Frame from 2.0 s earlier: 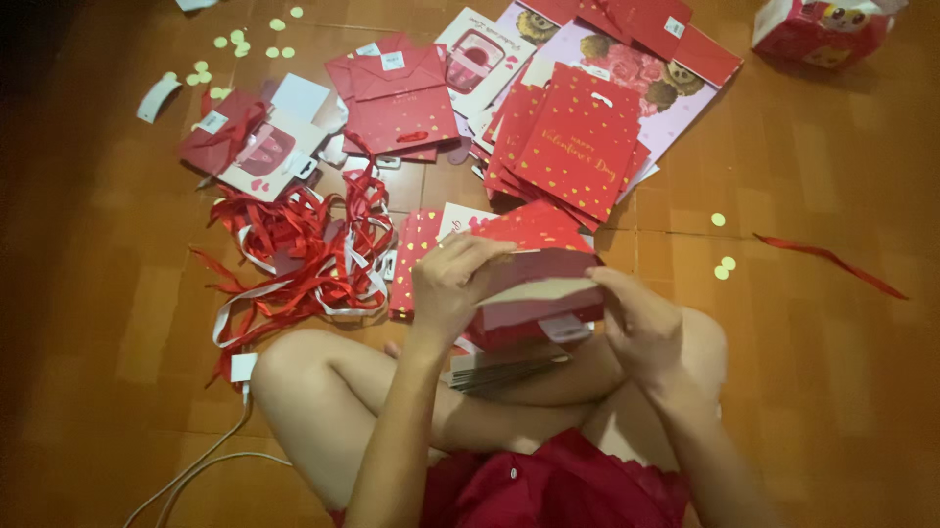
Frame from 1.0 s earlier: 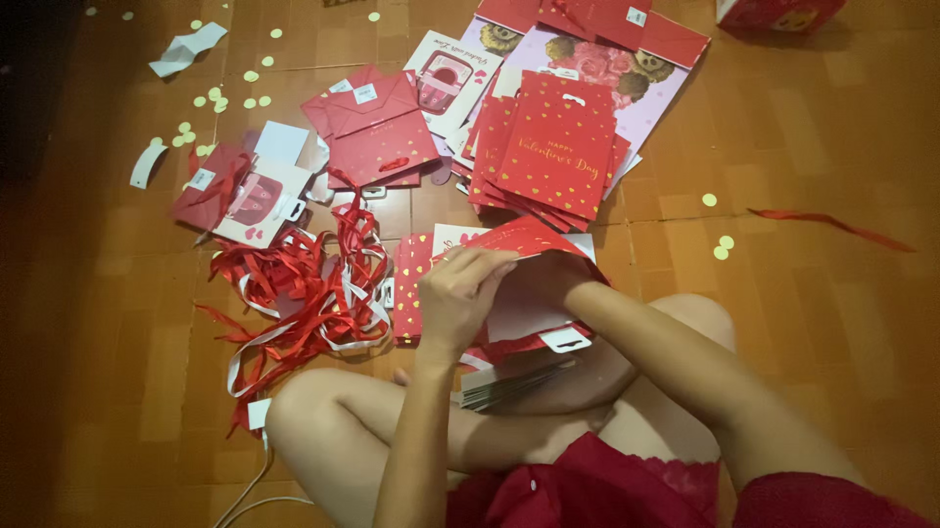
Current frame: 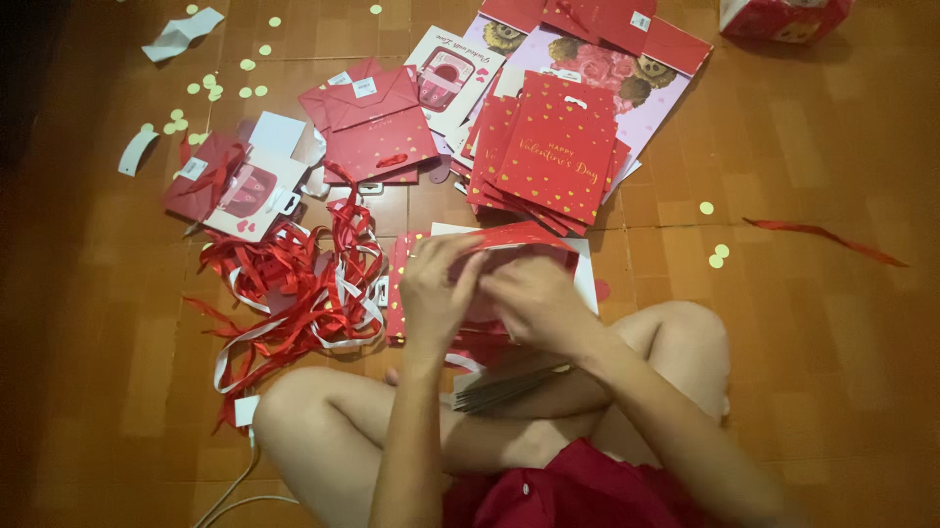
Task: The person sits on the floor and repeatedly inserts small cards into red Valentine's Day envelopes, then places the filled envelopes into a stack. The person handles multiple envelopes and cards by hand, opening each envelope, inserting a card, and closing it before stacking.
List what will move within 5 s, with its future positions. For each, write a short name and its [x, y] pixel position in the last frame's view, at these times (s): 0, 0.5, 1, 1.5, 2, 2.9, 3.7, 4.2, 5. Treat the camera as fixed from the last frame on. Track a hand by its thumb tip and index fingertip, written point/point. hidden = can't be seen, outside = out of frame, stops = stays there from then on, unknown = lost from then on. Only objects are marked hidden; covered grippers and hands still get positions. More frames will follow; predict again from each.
red Valentine's gift bag with gold hearts: [507, 271] [506, 281] [501, 250] [498, 250] [504, 255] [477, 241] [543, 146] stops
white 'Packed with Love' gift bag: [452, 233] [452, 233] [452, 233] [452, 233] [452, 233] [452, 233] [487, 278] stops
left hand: [482, 254]/[476, 238] [403, 287]/[419, 245] [420, 268]/[429, 233] [474, 269]/[424, 240] [489, 283]/[446, 256] [463, 265]/[421, 249] [494, 285]/[486, 273] [494, 294]/[490, 277] [491, 297]/[491, 279]
right hand: [502, 308]/[493, 289] [578, 293]/[612, 224] [569, 239]/[571, 199] [507, 254]/[550, 214] [520, 255]/[535, 231] [545, 241]/[549, 242] [548, 246]/[565, 219] [519, 280]/[537, 253] [534, 259]/[501, 262]

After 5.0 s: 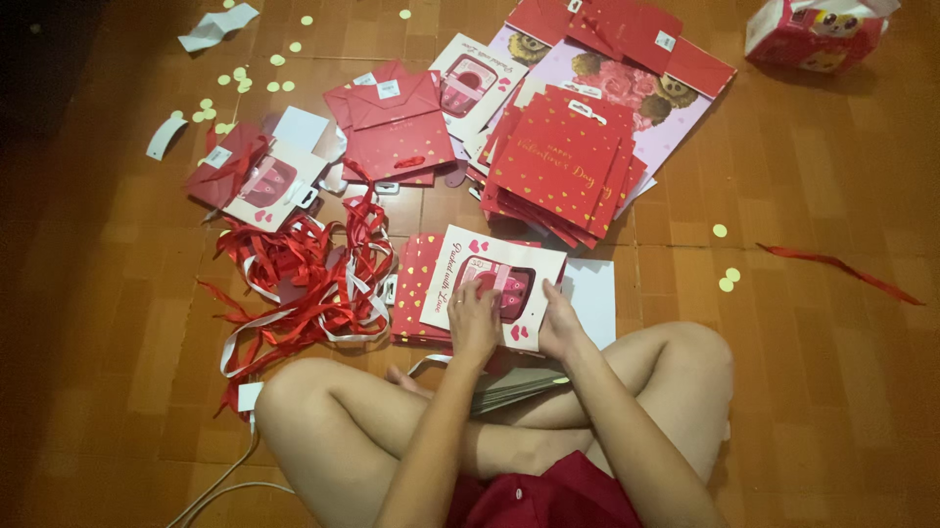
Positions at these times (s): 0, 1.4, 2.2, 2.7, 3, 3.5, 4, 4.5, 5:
white 'Packed with Love' gift bag: [492, 287] [537, 286] [498, 283] [494, 297] [498, 296] [497, 297] [492, 296] [494, 293] [487, 298]
grey-brown cardboard insert card: hidden hidden hidden hidden hidden hidden hidden [498, 364] [501, 330]
left hand: [497, 303]/[498, 285] [510, 300]/[521, 281] [487, 286]/[493, 262] [472, 283]/[478, 260] [472, 284]/[479, 262] [470, 285]/[478, 260] [468, 279]/[475, 254] [473, 276]/[481, 255] [476, 283]/[483, 265]
right hand: [543, 269]/[510, 270] [524, 316]/[525, 313] [507, 319]/[506, 312] [506, 382]/[495, 367] [515, 379]/[504, 367] [511, 368]/[507, 357] [515, 353]/[513, 349] [565, 367]/[560, 348] [562, 331]/[554, 314]

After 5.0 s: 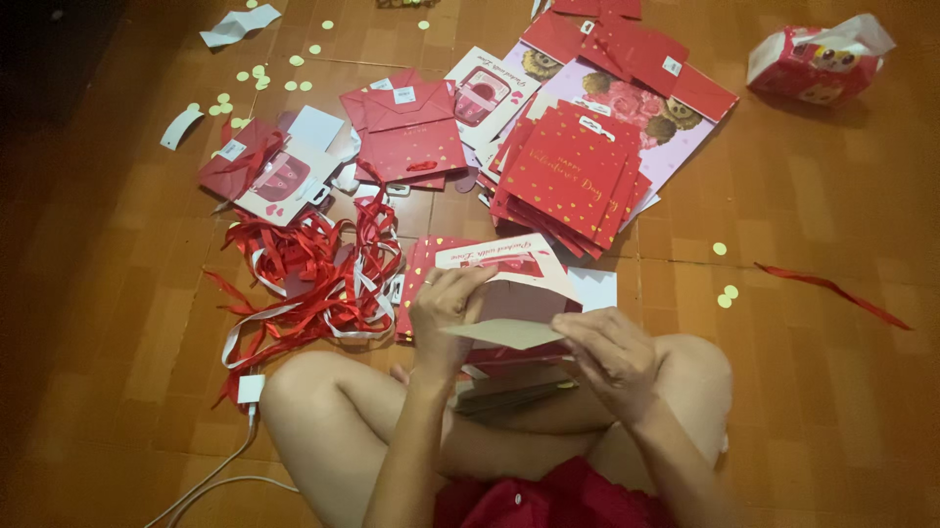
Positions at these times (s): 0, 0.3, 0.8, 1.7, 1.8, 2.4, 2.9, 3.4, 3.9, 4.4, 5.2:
white 'Packed with Love' gift bag: [508, 290] [514, 286] [542, 295] [532, 292] [530, 285] [527, 294] [523, 293] [519, 271] [512, 285] [506, 268] [490, 262]
grey-brown cardboard insert card: [507, 333] [544, 295] hidden hidden hidden hidden hidden hidden hidden hidden hidden
left hand: [483, 286]/[491, 268] [476, 279]/[485, 260] [543, 299]/[548, 288] [518, 285]/[524, 277] [527, 290]/[531, 280] [513, 271]/[514, 258] [499, 271]/[501, 257] [448, 277]/[441, 224] [433, 269]/[446, 248] [457, 262]/[446, 261] [429, 262]/[427, 261]
right hand: [566, 336]/[560, 319] [595, 316]/[592, 303] [545, 336]/[533, 296] [509, 301]/[502, 268] [506, 286]/[503, 255] [504, 298]/[499, 279] [504, 339]/[495, 320] [557, 305]/[617, 244] [532, 296]/[548, 258] [522, 294]/[536, 273] [520, 283]/[538, 262]

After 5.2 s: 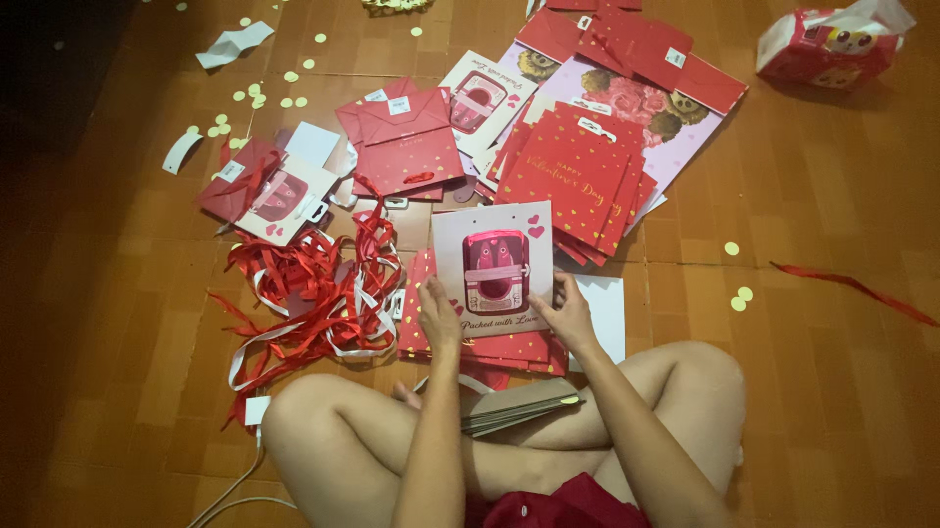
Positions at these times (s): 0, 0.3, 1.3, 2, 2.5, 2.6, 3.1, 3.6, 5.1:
white 'Packed with Love' gift bag: [493, 270] [500, 272] [474, 278] [576, 184] stops
red Valentine's gift bag with gold hearts: [482, 346] [482, 346] [482, 346] [482, 346] [482, 346] [480, 306] [477, 306] [502, 319] [484, 296]
left hand: [432, 273]/[431, 271] [488, 299]/[457, 261] [523, 318]/[486, 279] [550, 340]/[497, 288] [551, 345]/[501, 289] [554, 345]/[502, 287] [530, 334]/[508, 302] [563, 369]/[569, 340] [533, 328]/[527, 303]
right hand: [525, 291]/[543, 268] [532, 299]/[559, 263] [528, 304]/[523, 277] [578, 251]/[598, 228] [543, 305]/[546, 283] [545, 303]/[544, 286] [530, 303]/[519, 288] [508, 296]/[495, 283] [505, 344]/[494, 319]

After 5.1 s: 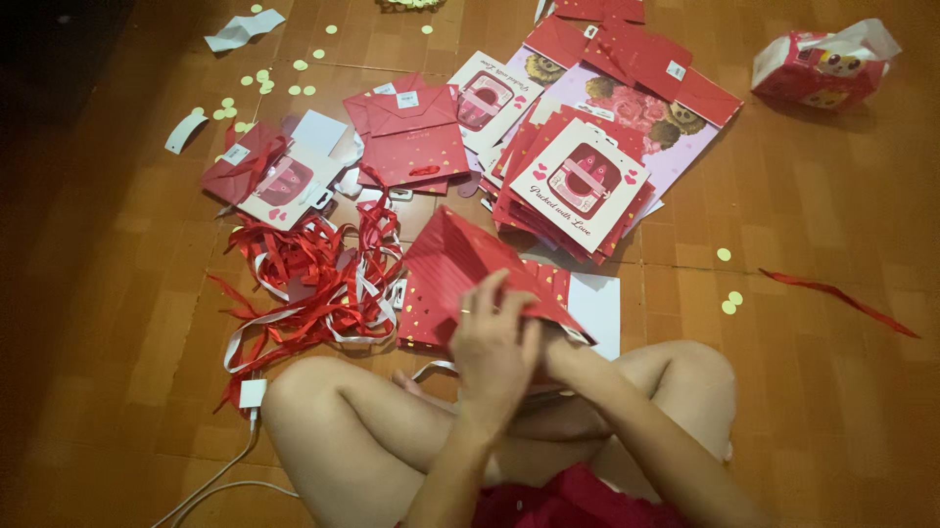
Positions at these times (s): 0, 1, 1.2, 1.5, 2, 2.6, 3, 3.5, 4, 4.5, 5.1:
red Valentine's gift bag with gold hearts: [492, 282] [514, 300] [513, 300] [514, 301] [518, 272] [513, 279] [511, 272] [509, 276] [552, 297] [539, 299] [532, 295]
grey-brown cardboard insert card: hidden hidden hidden hidden hidden hidden [495, 407] [520, 319] hidden hidden hidden
left hand: [533, 320]/[529, 296] [468, 290]/[464, 274] [471, 292]/[466, 277] [470, 296]/[467, 282] [469, 303]/[469, 286] [472, 319]/[473, 302] [468, 301]/[471, 285] [465, 301]/[469, 279] [526, 308]/[530, 292] [502, 306]/[502, 295] [471, 300]/[473, 287]
right hand: [501, 339]/[491, 314] [515, 399]/[509, 395] [517, 401]/[507, 394] [518, 403]/[505, 386] [517, 393]/[513, 375] [518, 373]/[512, 368] [546, 394]/[531, 385] [582, 319]/[568, 303] [580, 325]/[584, 323] [514, 279]/[504, 258] [519, 278]/[510, 257]

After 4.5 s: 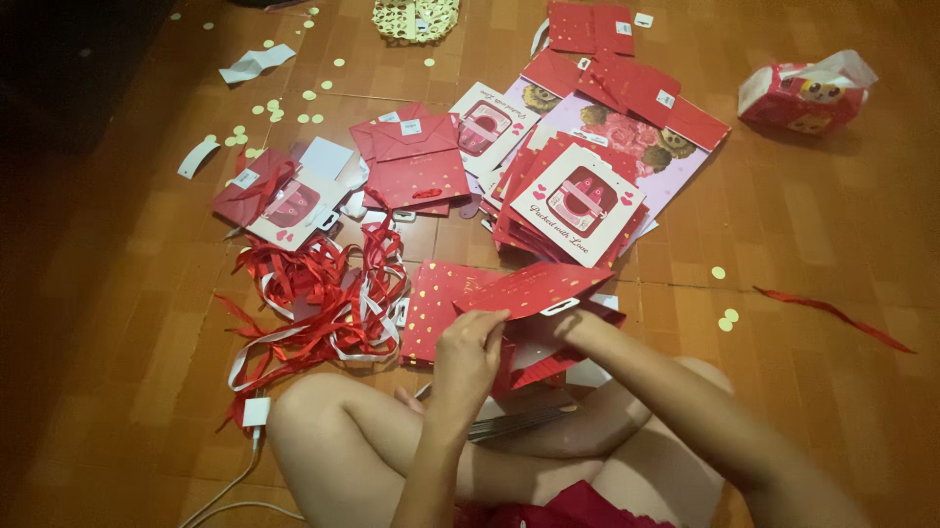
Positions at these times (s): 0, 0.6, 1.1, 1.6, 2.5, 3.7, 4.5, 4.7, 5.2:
red Valentine's gift bag with gold hearts: [539, 315] [533, 313] [529, 310] [513, 315] [509, 305] [523, 265] [576, 201] stops
red Valentine's gift bag with gold hearts: [438, 305] [438, 305] [438, 305] [438, 305] [438, 305] [438, 305] [438, 305] [493, 301] [485, 311]
left hand: [502, 323]/[503, 312] [472, 318]/[474, 305] [483, 319]/[485, 304] [469, 306]/[470, 290] [483, 312]/[452, 272] [461, 296]/[456, 295] [493, 335]/[486, 323] [503, 338]/[489, 319] [504, 342]/[501, 316]
right hand: [514, 298]/[504, 277] [519, 297]/[510, 277] [522, 316]/[514, 293] [496, 341]/[484, 318] [541, 318]/[554, 265] [576, 280]/[578, 276] [526, 322]/[534, 311] [529, 325]/[534, 307] [511, 328]/[498, 315]

